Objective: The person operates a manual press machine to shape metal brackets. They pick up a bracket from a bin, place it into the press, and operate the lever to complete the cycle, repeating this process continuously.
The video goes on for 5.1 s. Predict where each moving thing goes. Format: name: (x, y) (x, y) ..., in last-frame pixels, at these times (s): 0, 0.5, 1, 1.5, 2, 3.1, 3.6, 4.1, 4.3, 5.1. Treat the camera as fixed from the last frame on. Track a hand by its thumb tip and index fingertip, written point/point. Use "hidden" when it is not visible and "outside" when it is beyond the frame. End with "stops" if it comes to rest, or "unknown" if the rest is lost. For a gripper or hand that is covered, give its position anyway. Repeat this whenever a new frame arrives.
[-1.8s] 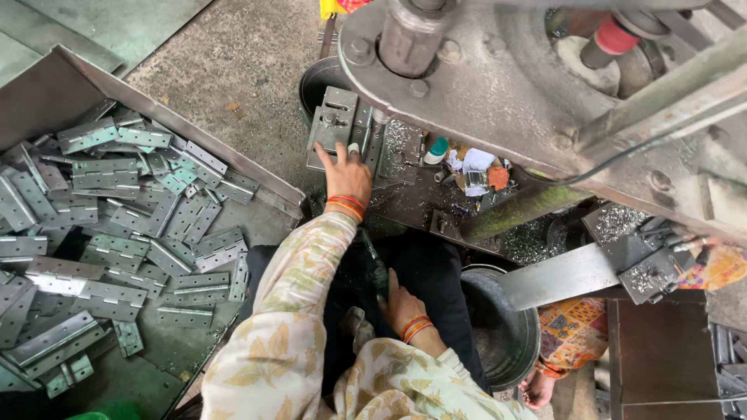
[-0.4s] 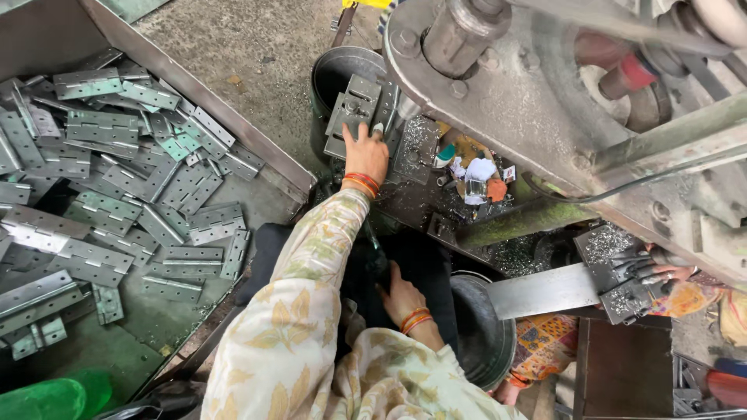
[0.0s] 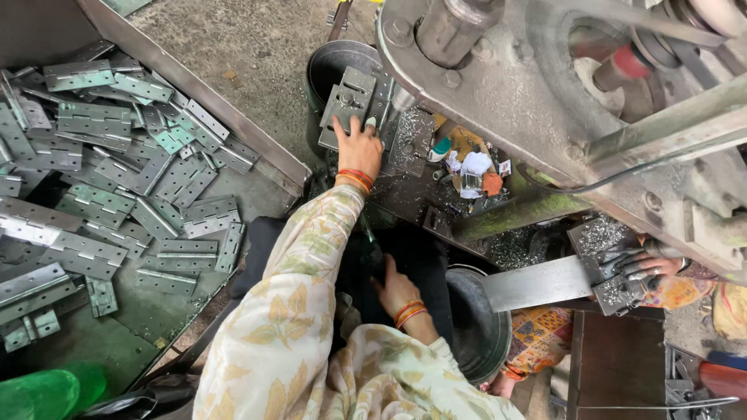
black-handled press lever: (372, 259) (366, 261) (360, 269) (370, 265) (368, 265) (381, 249) (381, 249) (381, 244) (369, 258) (363, 265)
steel hinge: (382, 113) (383, 101) (376, 109) (379, 106) (381, 100) (378, 142) (388, 147) (375, 133) (374, 127) (371, 114)
left hand: (372, 146)/(370, 145) (368, 144)/(366, 139) (367, 136)/(365, 132) (372, 128)/(371, 117) (370, 123)/(371, 113) (374, 144)/(363, 136) (359, 139)/(352, 116) (369, 155)/(364, 152) (365, 150)/(362, 144) (366, 140)/(365, 134)
right hand: (374, 279)/(390, 254) (360, 285)/(375, 259) (361, 287)/(375, 261) (369, 286)/(383, 257) (364, 285)/(379, 256) (404, 219)/(412, 201) (407, 165)/(410, 157) (380, 252)/(389, 227) (367, 283)/(383, 252) (360, 289)/(375, 256)

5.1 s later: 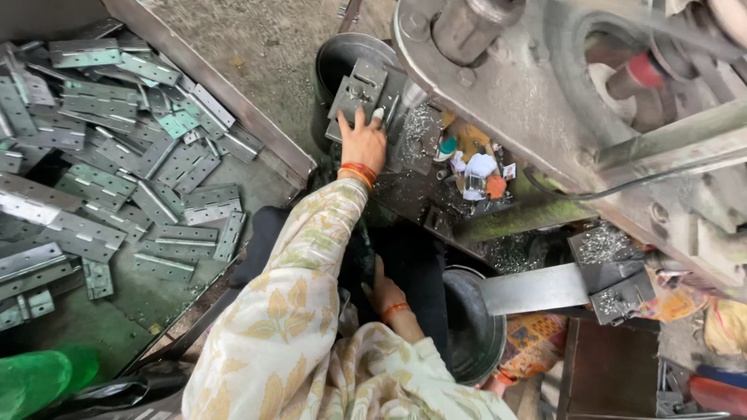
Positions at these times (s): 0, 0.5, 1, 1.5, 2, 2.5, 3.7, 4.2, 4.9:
black-handled press lever: (366, 264) (366, 258) (367, 263) (380, 262) (378, 259) (380, 258) (380, 257) (379, 259) hidden
steel hinge: (391, 113) (395, 95) (400, 93) (394, 98) stops
steel hinge: (230, 237) (230, 237) (230, 237) (230, 237) (237, 223) (238, 219) (202, 169) (238, 215) (408, 271)
left hand: (382, 140)/(381, 134) (385, 131)/(382, 126) (393, 127)/(389, 121) (339, 142)/(332, 128) (237, 236)/(232, 227) (240, 233)/(240, 218) (207, 201)/(203, 186) (237, 227)/(239, 210) (390, 286)/(409, 278)
right hand: (363, 287)/(380, 256) (360, 278)/(378, 249) (361, 281)/(381, 252) (380, 272)/(389, 253) (378, 267)/(384, 248) (379, 265)/(385, 247) (378, 265)/(386, 246) (378, 265)/(385, 246) (408, 272)/(400, 256)

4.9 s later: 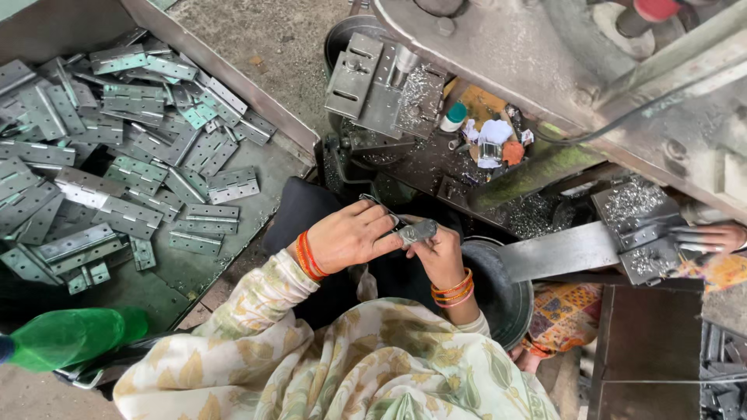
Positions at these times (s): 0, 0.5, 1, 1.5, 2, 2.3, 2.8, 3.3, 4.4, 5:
steel hinge: (403, 230) (410, 229) (652, 299) (583, 234) (545, 233) (457, 159) (390, 201) (389, 206) outside outside
left hand: (383, 243)/(401, 234) (392, 247)/(408, 238) (369, 203)/(373, 178) (367, 208)/(379, 186) (371, 210)/(383, 189) (387, 196)/(385, 172) (387, 198)/(381, 185) (386, 203)/(380, 195) (324, 159)/(325, 153) (322, 168)/(320, 163)
right hand: (410, 236)/(402, 221) (419, 239)/(406, 245) (611, 309)/(629, 264) (555, 202)/(558, 188) (539, 180)/(535, 173) (451, 185)/(441, 178) (395, 216)/(399, 210) (393, 221)/(393, 218) outside outside

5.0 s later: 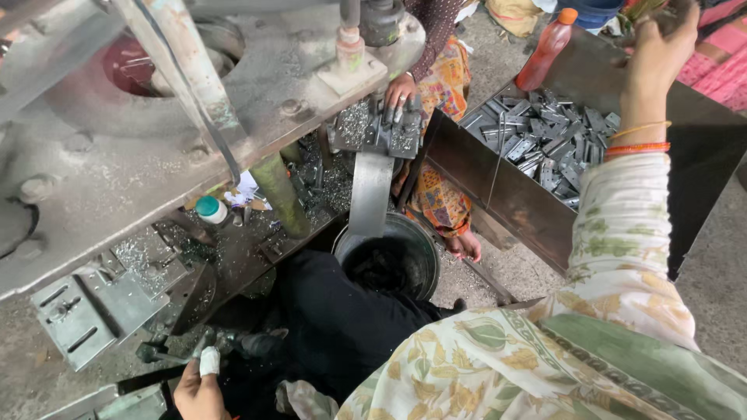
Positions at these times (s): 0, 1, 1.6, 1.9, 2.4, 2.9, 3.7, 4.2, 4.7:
black-handled press lever: (259, 377) (259, 377) (251, 393) (261, 377) (269, 364) (270, 358) (296, 344) (295, 348) (291, 335)
slotted steel sliding jig: (74, 320) (74, 320) (74, 320) (74, 320) (74, 320) (74, 320) (96, 320) (112, 317) (114, 311)
steel hinge: hidden hidden outside outside outside (139, 320) (127, 298) (127, 294) (132, 293)
left hand: (210, 355)/(207, 351) outside outside outside outside (178, 311)/(153, 294) (194, 290)/(186, 283) (192, 282)/(185, 273) (195, 283)/(189, 275)
right hand: (644, 26)/outside (371, 288)/(361, 279) (308, 342)/(289, 330) (313, 341)/(292, 322) (311, 344)/(289, 324) (309, 346)/(287, 321) (324, 341)/(316, 312) (322, 344)/(314, 315) (321, 334)/(311, 305)

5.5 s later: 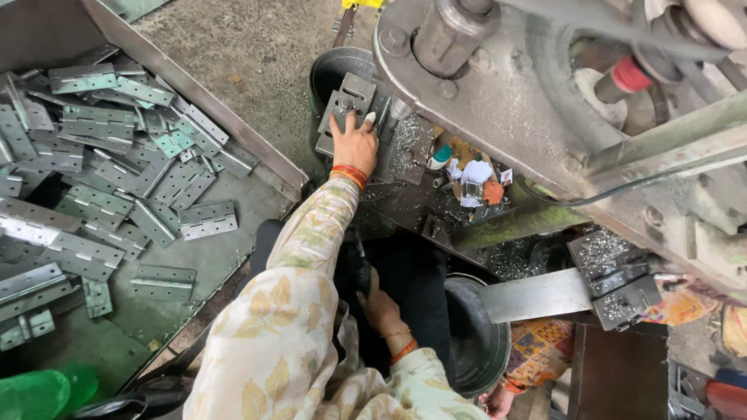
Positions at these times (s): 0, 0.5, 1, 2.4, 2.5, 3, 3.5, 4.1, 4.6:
black-handled press lever: (362, 272) (368, 272) (369, 269) (380, 260) (380, 260) (380, 260) (372, 263) (365, 267) (359, 274)
steel hinge: (383, 114) (384, 113) (386, 106) (373, 153) (382, 158) (385, 144) (380, 132) (380, 120) (379, 113)
left hand: (368, 142)/(369, 137) (373, 135)/(372, 133) (377, 133)/(378, 122) (364, 162)/(360, 147) (374, 153)/(371, 138) (378, 159)/(372, 145) (371, 158)/(367, 151) (371, 148)/(370, 142) (370, 140)/(369, 138)
right hand: (357, 291)/(373, 264) (363, 292)/(380, 262) (366, 291)/(381, 261) (401, 227)/(413, 208) (408, 197)/(421, 178) (390, 184)/(392, 167) (371, 288)/(387, 256) (361, 290)/(377, 259) (356, 299)/(373, 266)

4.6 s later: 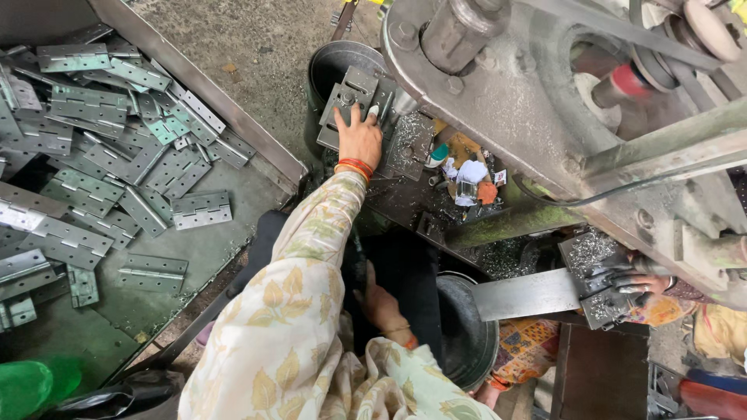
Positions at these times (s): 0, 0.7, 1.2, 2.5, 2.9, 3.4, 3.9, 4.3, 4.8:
black-handled press lever: (358, 268) (361, 271) (374, 262) (370, 259) (361, 246) (355, 252) (355, 257) (359, 252) (363, 252)
steel hinge: (201, 210) (201, 210) (204, 209) (388, 127) (384, 121) (383, 105) stops
left hand: (375, 135)/(373, 132) (379, 139)/(378, 130) (238, 197)/(240, 182) (371, 174)/(377, 153) (372, 164)/(362, 158) (371, 149)/(366, 138) (372, 140)/(371, 133) (375, 130)/(373, 127) (377, 133)/(374, 125)
right hand: (355, 293)/(372, 260) (354, 291)/(371, 261) (370, 274)/(380, 248) (363, 275)/(378, 247) (355, 259)/(374, 234) (346, 270)/(364, 246) (345, 267)/(363, 244) (352, 267)/(371, 242) (357, 268)/(372, 244)

